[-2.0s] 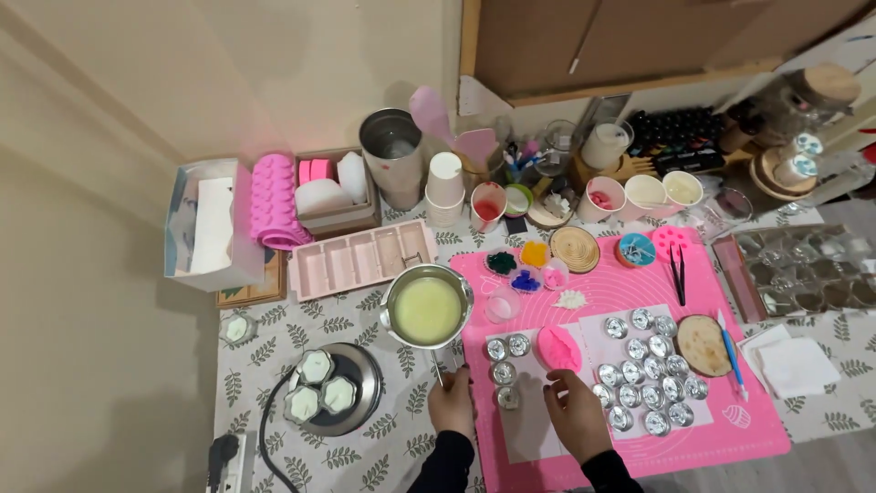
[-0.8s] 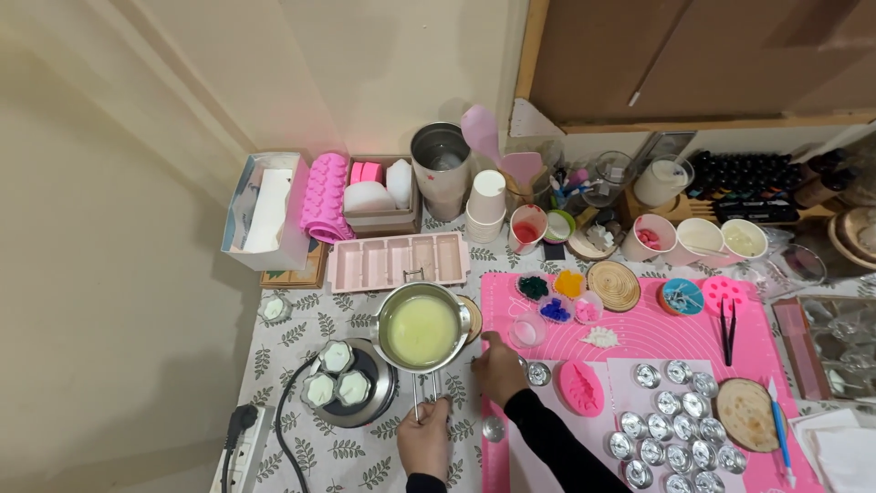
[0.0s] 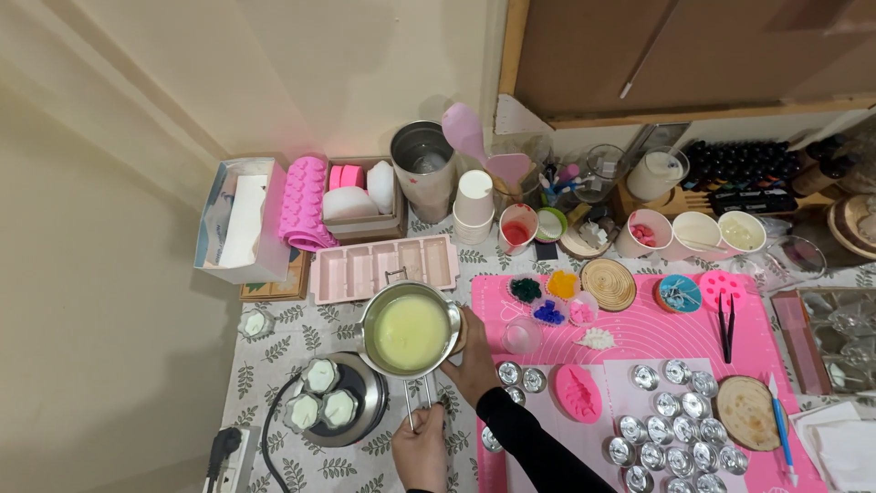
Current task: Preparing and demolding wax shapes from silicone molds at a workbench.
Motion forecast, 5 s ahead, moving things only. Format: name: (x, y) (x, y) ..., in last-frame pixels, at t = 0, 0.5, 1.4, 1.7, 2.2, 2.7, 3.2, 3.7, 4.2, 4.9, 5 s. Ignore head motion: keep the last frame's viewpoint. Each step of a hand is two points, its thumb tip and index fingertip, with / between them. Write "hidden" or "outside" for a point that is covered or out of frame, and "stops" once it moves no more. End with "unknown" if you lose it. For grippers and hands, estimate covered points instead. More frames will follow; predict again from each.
steel melting pot with long handle: (409, 330) (426, 329) stops
bright pink oval silicone mold: (576, 393) (576, 393) (642, 349) (659, 344) (666, 336) stops
aluminium tealight cup: (491, 438) (491, 438) (509, 452) (514, 455) (500, 443) (510, 436) (671, 383) (673, 378) stops
aluminium tealight cup: (508, 373) (508, 373) (508, 373) (508, 373) (508, 373) (508, 373) (508, 373) (508, 373) (506, 370) (555, 378) (581, 378)
aluminium tealight cup: (534, 379) (534, 379) (534, 379) (534, 379) (534, 379) (534, 379) (534, 379) (538, 380) (543, 380) (707, 406) (703, 405)
aluminium tealight cup: (676, 371) (676, 371) hidden hidden hidden (694, 372) (710, 373) (714, 366) stops
left hand: (438, 407)/(442, 424) (448, 402)/(450, 418) (513, 427)/(472, 391) (527, 442)/(475, 410) (513, 445)/(473, 410) (523, 443)/(490, 399) (679, 399)/(665, 345) (575, 386)/(550, 365) (527, 396)/(494, 359) (560, 391)/(539, 367) (584, 396)/(567, 369)
right hand: (436, 358)/(466, 307) (527, 442)/(537, 415) (631, 376)/(665, 338) (663, 371)/(675, 325) (664, 362)/(695, 344) (684, 380)/(701, 366) (706, 375)/(714, 360) (655, 382)/(665, 362) (556, 398)/(552, 370) (706, 420)/(726, 405) (701, 418)/(720, 398)

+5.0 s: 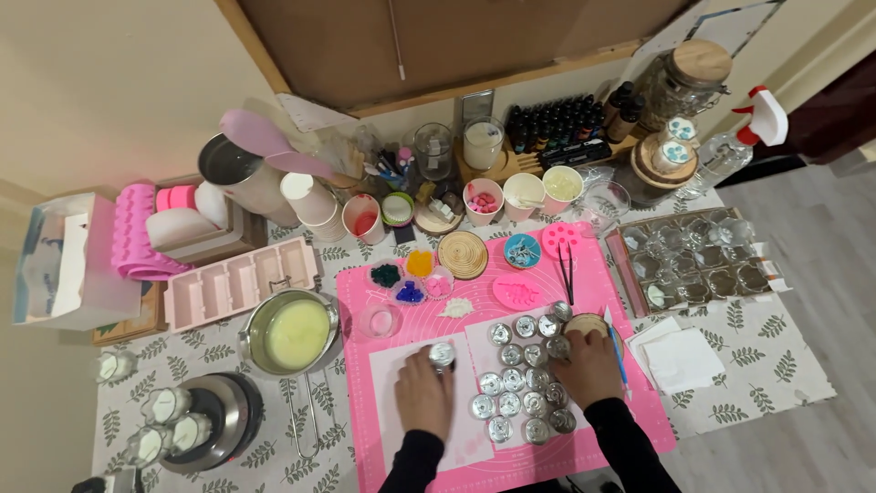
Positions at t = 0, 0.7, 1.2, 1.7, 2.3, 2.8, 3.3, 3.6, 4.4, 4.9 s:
aluminium tealight cup: (442, 353) (487, 359) hidden hidden hidden hidden hidden hidden hidden hidden
white paper sheet: (438, 404) (438, 404) (435, 412) (420, 374) (556, 346) (657, 362) (754, 405) (816, 396) (856, 467) (856, 467)
left hand: (446, 369)/(428, 348) (450, 363)/(435, 357) (394, 380)/(367, 381) (393, 380)/(386, 362) (507, 353)/(504, 325) (562, 362)/(571, 351) (606, 349)/(627, 360) (698, 391)/(716, 370) (430, 412)/(403, 356) (235, 458)/(186, 422)
right hand: (556, 361)/(568, 339) (539, 363)/(545, 340) (461, 357)/(457, 341) (456, 356)/(447, 348) (585, 344)/(580, 351) (676, 368)/(659, 357) (761, 383)/(736, 385) (779, 370)/(777, 342) (531, 331)/(530, 312) (390, 256)/(394, 258)

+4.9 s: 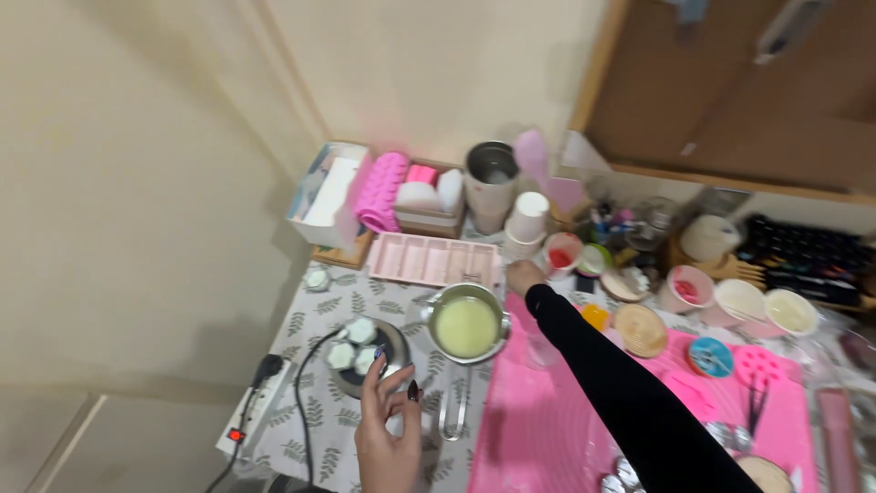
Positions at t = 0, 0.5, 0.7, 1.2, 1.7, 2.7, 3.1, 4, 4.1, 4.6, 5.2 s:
pale pink five-slot silicone mold: (434, 260) (421, 263) (407, 266) (376, 252) (351, 241) (765, 466) outside (696, 446) (701, 455) (657, 452) (660, 451)
clear rectangular wax bar: hidden hidden hidden hidden (438, 248) (614, 408) (640, 428) (571, 410) (573, 415) (562, 419) (562, 420)
clear rectangular wax bar: hidden hidden hidden hidden (476, 255) (656, 448) (659, 476) (589, 458) (591, 464) (582, 468) (584, 467)
left hand: (408, 398)/(378, 355) (381, 390)/(352, 351) (389, 393)/(360, 350) (391, 402)/(362, 359) (463, 399)/(448, 367) (591, 418)/(597, 424) (632, 429)/(616, 413) (547, 397)/(545, 383) (546, 404)/(550, 384) (528, 403)/(539, 395) (539, 413)/(541, 387)
right hand: (509, 272)/(510, 275) (503, 266)/(508, 259) (496, 262)/(497, 250) (474, 239)/(469, 227) (502, 259)/(503, 255) (700, 426)/(656, 382) (677, 411)/(640, 392) (610, 395)/(595, 368) (610, 393)/(592, 370) (599, 408)/(582, 380) (591, 401)/(579, 373)

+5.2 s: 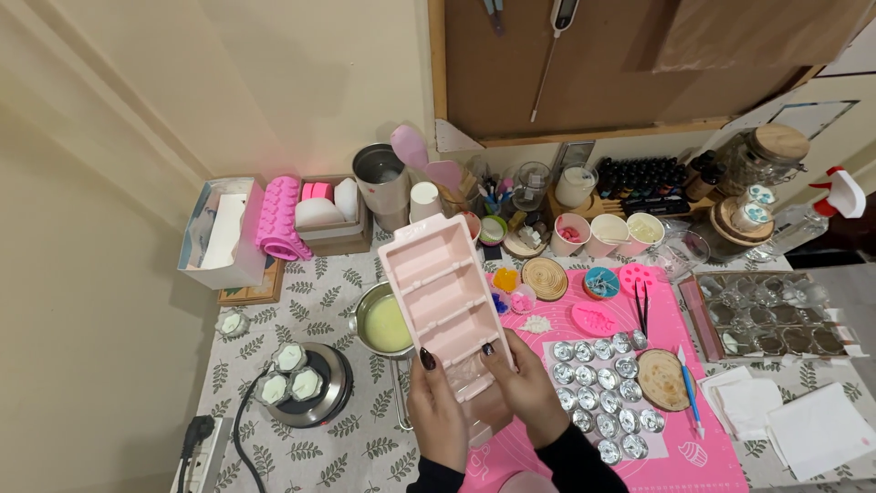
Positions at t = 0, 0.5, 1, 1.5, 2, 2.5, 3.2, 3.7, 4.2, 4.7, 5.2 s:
pale pink five-slot silicone mold: (450, 323) (409, 313) (404, 314) (412, 319) (406, 322) (414, 314) (412, 314) (420, 317) (428, 323) (453, 331) (461, 334)
clear rectangular wax bar: (465, 374) hidden hidden hidden hidden hidden (449, 368) (449, 369) (450, 375) (462, 387) (481, 391)
clear rectangular wax bar: (483, 411) hidden hidden hidden hidden hidden hidden hidden hidden hidden (489, 431)
left hand: (433, 360)/(441, 343) (420, 367)/(409, 345) (418, 375)/(398, 353) (431, 381)/(408, 361) (427, 389)/(386, 366) (428, 380)/(413, 356) (415, 372)/(395, 344) (412, 364)/(407, 343) (413, 364)/(418, 345) (438, 367)/(445, 350) (440, 377)/(444, 358)
right hand: (487, 352)/(480, 332) (468, 372)/(468, 324) (451, 371)/(444, 337) (452, 363)/(453, 334) (440, 369)/(444, 339) (446, 361)/(448, 333) (453, 368)/(459, 332) (455, 376)/(454, 352) (468, 380)/(457, 363) (475, 389)/(468, 374) (487, 387)/(481, 375)

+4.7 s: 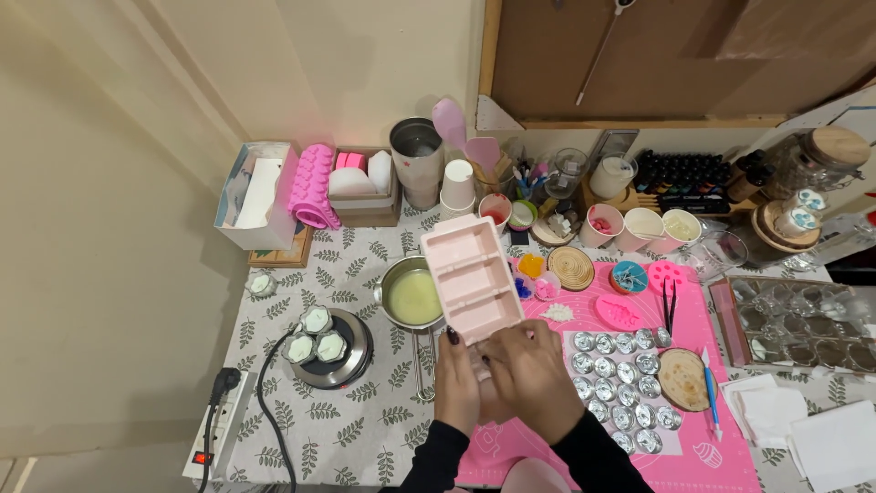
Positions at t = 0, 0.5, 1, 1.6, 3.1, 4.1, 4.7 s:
pale pink five-slot silicone mold: (476, 304) (483, 309) (470, 311) (453, 305) (368, 312) (400, 301) (407, 306)
clear rectangular wax bar: (482, 359) (498, 366) (495, 366) (496, 362) (484, 368) stops
clear rectangular wax bar: hidden (503, 404) (499, 404) (492, 392) (431, 377) (470, 356) (469, 358)
left hand: (459, 337)/(465, 323) (460, 347)/(464, 331) (444, 344)/(446, 326) (441, 341)/(447, 328) (343, 353)/(364, 331) (386, 355)/(388, 333) (395, 352)/(397, 334)
right hand: (495, 362)/(489, 347) (505, 362)/(500, 350) (506, 369)/(499, 354) (515, 359)/(509, 347) (506, 368)/(511, 345) (475, 372)/(478, 333) (480, 361)/(489, 322)

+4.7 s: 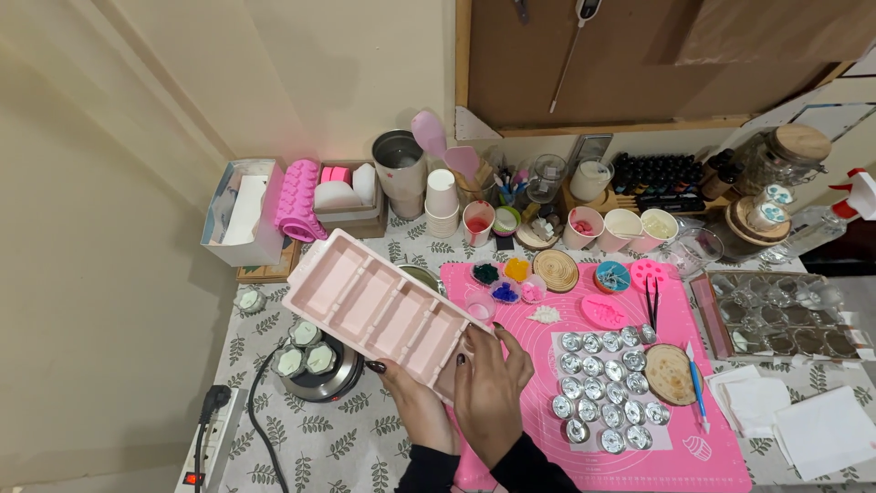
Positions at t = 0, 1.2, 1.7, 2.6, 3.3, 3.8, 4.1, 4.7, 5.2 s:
pale pink five-slot silicone mold: (391, 318) (387, 304) (384, 300) (408, 302) (385, 299) (359, 306) (339, 306) (323, 314) (354, 321)
clear rectangular wax bar: (456, 366) (449, 362) (443, 364) (449, 383) (460, 379) (517, 354) (524, 361) (504, 379) (499, 380)
left hand: (381, 364)/(384, 346) (383, 355)/(378, 339) (380, 352)/(373, 341) (413, 343)/(400, 331) (396, 335)/(376, 328) (377, 337)/(353, 329) (351, 342)/(336, 333) (334, 351)/(317, 343) (347, 354)/(334, 342)
right hand: (466, 368)/(473, 329) (459, 348)/(465, 324) (449, 373)/(455, 345) (458, 382)/(460, 367) (477, 388)/(480, 365) (528, 372)/(534, 346) (525, 369)/(533, 356) (513, 411)/(510, 380) (537, 386)/(535, 386)

